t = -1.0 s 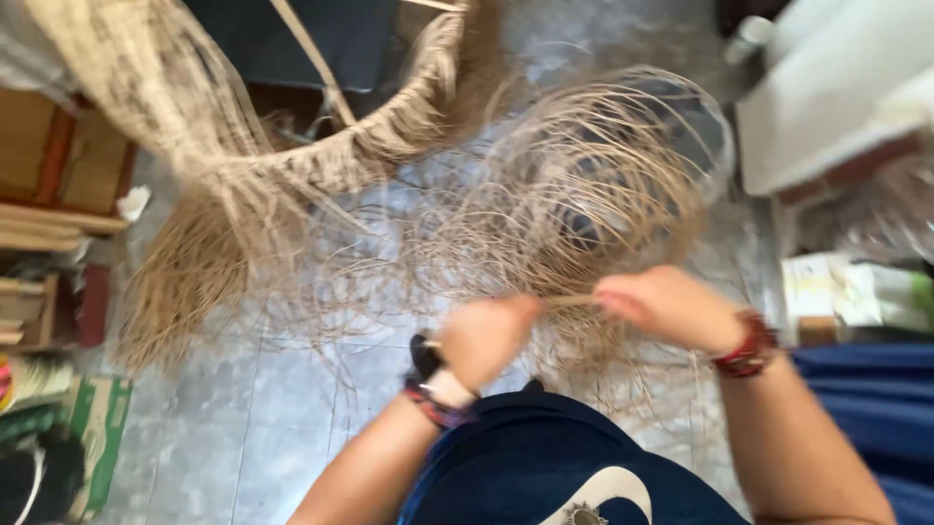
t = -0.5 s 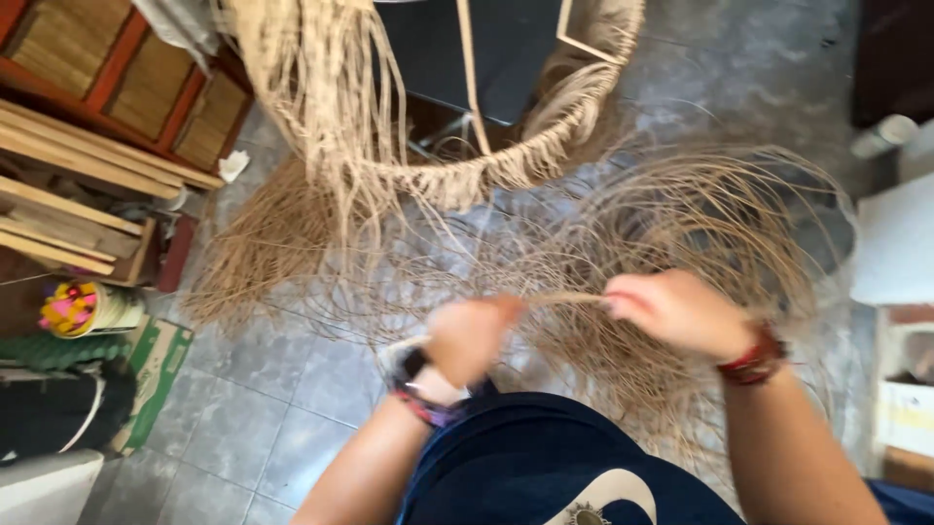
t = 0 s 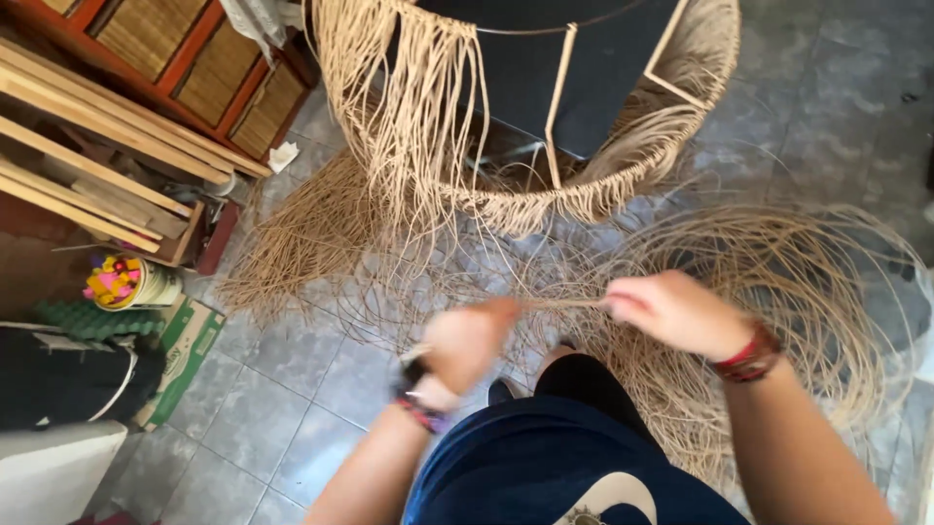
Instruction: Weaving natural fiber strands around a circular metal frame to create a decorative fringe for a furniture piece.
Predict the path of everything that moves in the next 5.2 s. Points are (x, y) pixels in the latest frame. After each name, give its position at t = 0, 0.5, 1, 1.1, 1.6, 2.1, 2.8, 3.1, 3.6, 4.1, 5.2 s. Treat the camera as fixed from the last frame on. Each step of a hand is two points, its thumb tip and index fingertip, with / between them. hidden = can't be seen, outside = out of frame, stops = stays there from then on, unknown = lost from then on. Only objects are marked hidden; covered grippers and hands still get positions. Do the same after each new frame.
long tan fiber strand: (563, 303) (550, 227) (532, 165) (530, 158) (528, 31) (533, 62) (551, 65) (540, 53) (535, 75) stops
left hand: (519, 317)/(505, 319) (528, 235)/(534, 227) (466, 181)/(472, 174) (464, 178)/(470, 171) (542, 106)/(557, 80) (534, 109)/(532, 118) (549, 62)/(540, 61) (551, 82)/(547, 70) (549, 130)/(552, 156) (579, 143)/(584, 147) (563, 138)/(566, 151)
right hand: (611, 305)/(606, 315) (580, 224)/(567, 230) (615, 157)/(601, 163) (612, 148)/(594, 152) (574, 15)/(556, 17) (550, 64)/(543, 21) (567, 67)/(561, 57) (561, 73)/(553, 74) (545, 80)/(547, 84) (543, 80)/(545, 87) (536, 87)/(534, 94)

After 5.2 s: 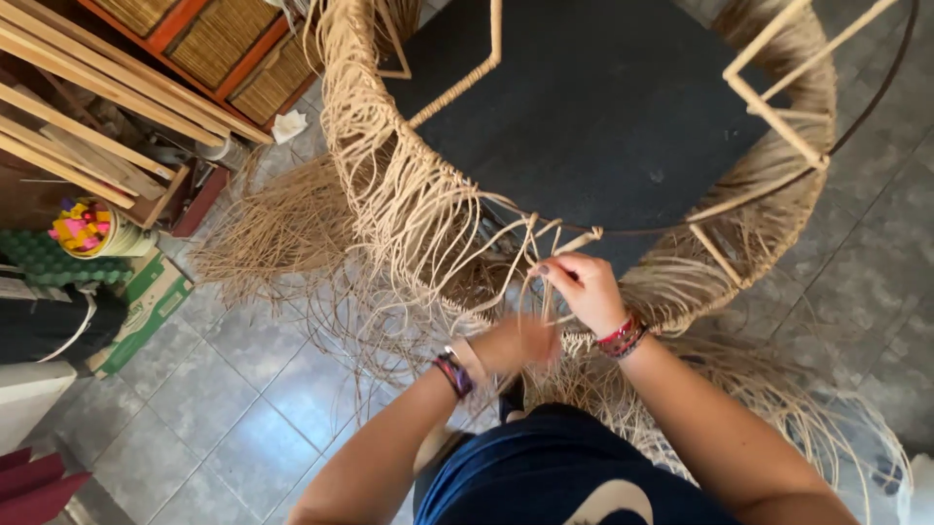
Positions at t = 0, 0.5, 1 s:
left hand: (550, 336)/(549, 355) (549, 317)/(557, 329) (559, 347)/(561, 360)

